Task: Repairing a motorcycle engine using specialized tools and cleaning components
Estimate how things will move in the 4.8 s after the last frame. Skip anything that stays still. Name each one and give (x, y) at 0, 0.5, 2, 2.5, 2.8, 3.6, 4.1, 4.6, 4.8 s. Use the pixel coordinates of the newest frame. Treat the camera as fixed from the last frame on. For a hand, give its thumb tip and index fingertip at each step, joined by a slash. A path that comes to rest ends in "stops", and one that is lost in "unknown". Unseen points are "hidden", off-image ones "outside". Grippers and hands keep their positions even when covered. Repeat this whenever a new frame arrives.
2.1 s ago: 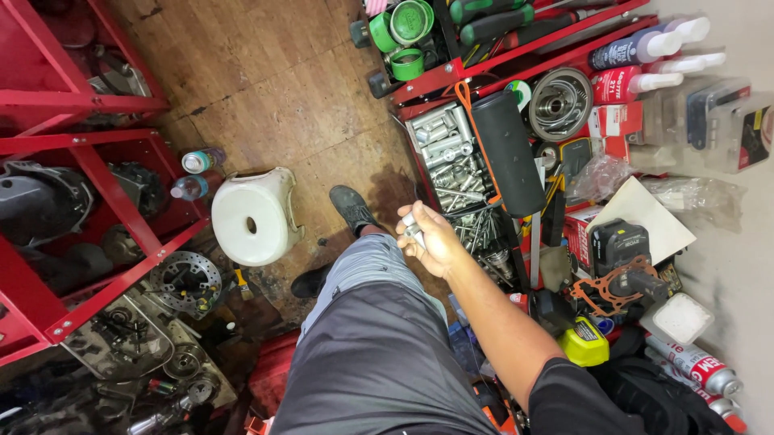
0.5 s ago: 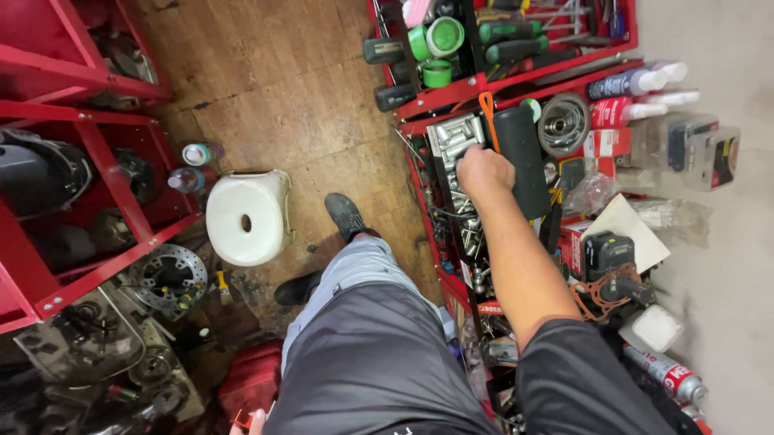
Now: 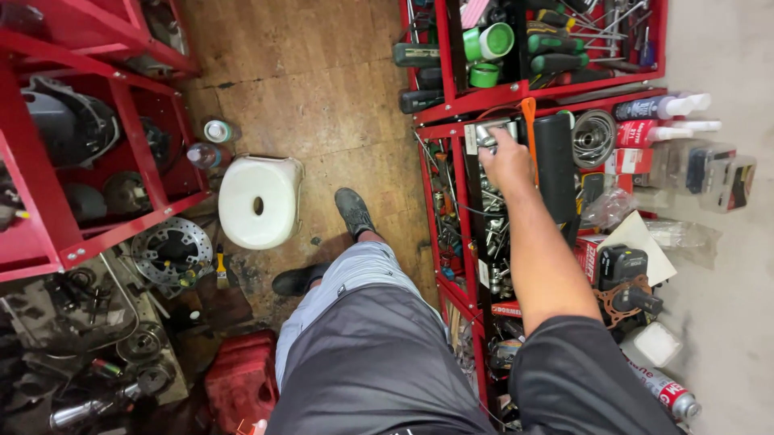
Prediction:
steel bolt with silver spacer: hidden (488, 203) outside outside outside outside outside outside outside
right hand: (482, 151)/(489, 135) (484, 190)/(481, 183) outside outside outside outside outside outside outside

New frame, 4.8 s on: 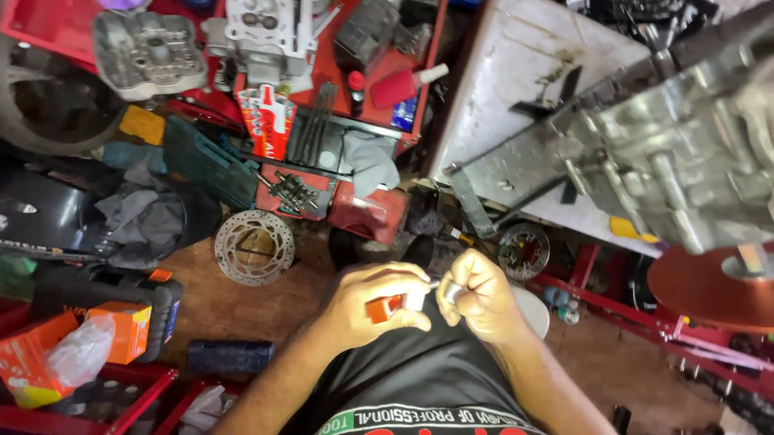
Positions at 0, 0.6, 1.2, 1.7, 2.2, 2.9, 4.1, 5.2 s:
orange slotted bar tool with center bolt: (382, 309) (428, 327) (422, 327) (394, 273) (489, 106) outside outside outside
steel bolt with silver spacer: (452, 292) (474, 305) (475, 305) (694, 264) outside outside outside outside
silver cylindrical spacer and bolt: (415, 298) (465, 312) (464, 313) (453, 260) (522, 45) hidden hidden hidden
left hand: (430, 320)/(425, 295) (465, 312)/(468, 302) (460, 310)/(465, 302) (452, 245)/(474, 242) (535, 65)/(525, 9) outside outside outside
right hand: (451, 303)/(459, 284) (473, 326)/(479, 300) (471, 319)/(474, 294) outside outside outside outside outside

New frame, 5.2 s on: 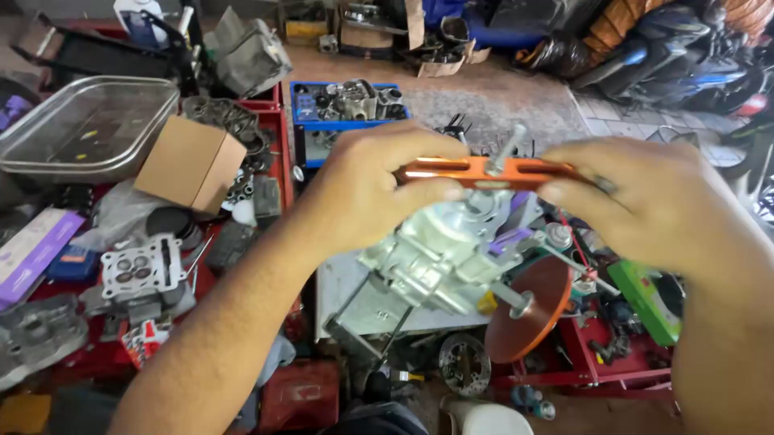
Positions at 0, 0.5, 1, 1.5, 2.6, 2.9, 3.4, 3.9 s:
orange slotted bar tool with center bolt: (493, 173) (481, 159) (487, 161) (491, 160) (488, 160) (475, 167) (448, 170) (483, 171)
left hand: (459, 191)/(468, 154) (458, 162)/(466, 150) (465, 167)/(474, 159) (463, 169)/(470, 157) (461, 168)/(469, 157) (454, 165)/(456, 158) (430, 175)/(432, 165) (463, 184)/(467, 172)
right hand: (550, 193)/(542, 161) (522, 166)/(505, 147) (525, 168)/(511, 155) (565, 311)/(572, 289) (513, 347)/(518, 347) (506, 355)/(510, 349) (514, 356)/(512, 355) (504, 364)/(499, 362)

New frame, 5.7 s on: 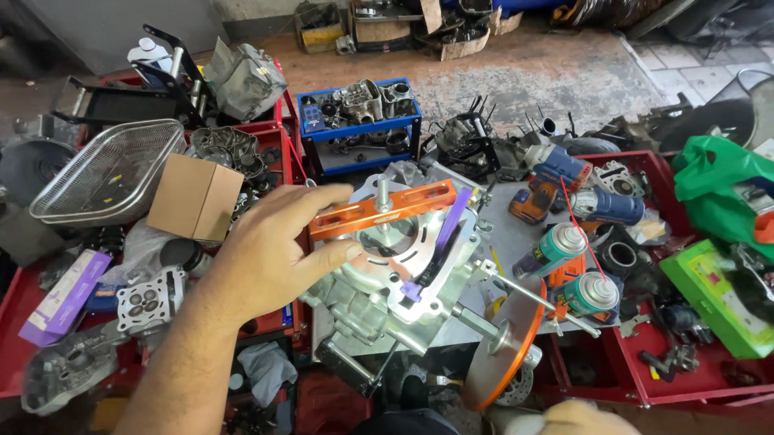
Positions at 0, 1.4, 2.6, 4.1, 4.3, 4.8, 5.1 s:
orange slotted bar tool with center bolt: (383, 210) (391, 214) (592, 46) outside outside outside outside
silver cylindrical spacer and bolt: hidden (320, 250) (290, 184) hidden outside outside outside
left hand: (352, 247)/(349, 194) (324, 266)/(320, 232) (295, 172)/(304, 164) unknown

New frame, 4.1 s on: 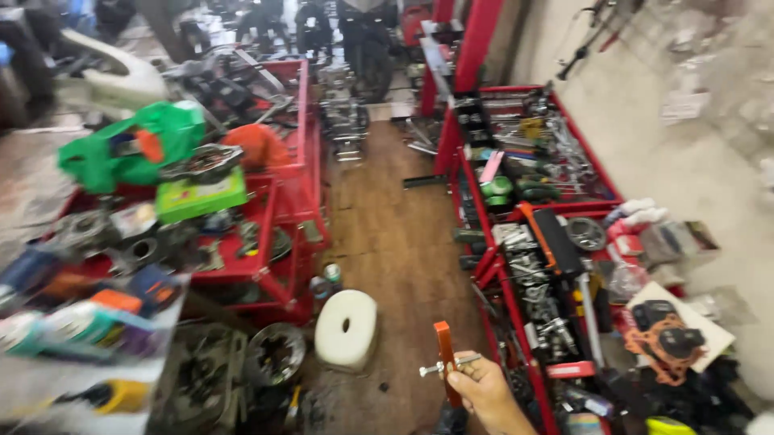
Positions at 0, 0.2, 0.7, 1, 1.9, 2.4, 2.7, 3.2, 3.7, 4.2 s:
orange slotted bar tool with center bolt: (449, 365) (497, 354) (599, 336) (593, 332) (571, 317) (569, 327) (569, 325) (564, 329) (559, 336) (565, 342)
silver cylindrical spacer and bolt: hidden (397, 373) (496, 253) (512, 255) (526, 244) (509, 237) (518, 238) hidden hidden hidden
right hand: (449, 374)/(449, 365) (500, 362)/(501, 351) (595, 341)/(599, 359) (586, 335)/(585, 334) (563, 311)/(563, 318) (559, 322)/(562, 327) (560, 319)/(562, 325) (555, 324)/(558, 331) (548, 331)/(554, 335) (556, 337)/(559, 344)

